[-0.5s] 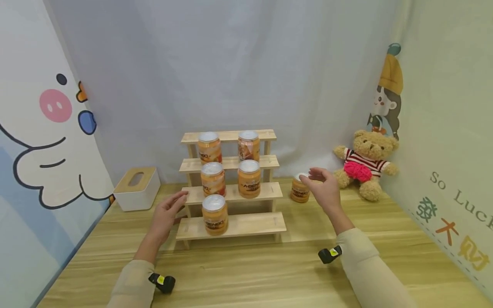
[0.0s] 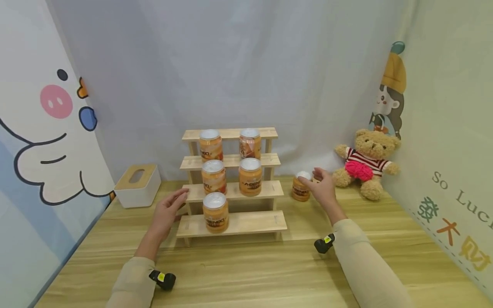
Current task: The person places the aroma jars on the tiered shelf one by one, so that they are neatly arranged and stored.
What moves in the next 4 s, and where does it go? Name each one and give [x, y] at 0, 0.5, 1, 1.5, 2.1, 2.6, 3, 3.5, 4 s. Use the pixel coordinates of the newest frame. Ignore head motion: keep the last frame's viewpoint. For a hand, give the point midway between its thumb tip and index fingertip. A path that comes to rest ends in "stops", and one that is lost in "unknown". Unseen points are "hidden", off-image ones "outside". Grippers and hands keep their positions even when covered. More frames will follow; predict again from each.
orange aroma jar with silver lid: [301, 187] [302, 187] [302, 187] [306, 186] [299, 199] [275, 216] [262, 212] [251, 211] [251, 211]
right hand: [301, 171] [295, 175] [295, 177] [299, 175] [292, 186] [268, 202] [255, 200] [245, 199] [247, 198]

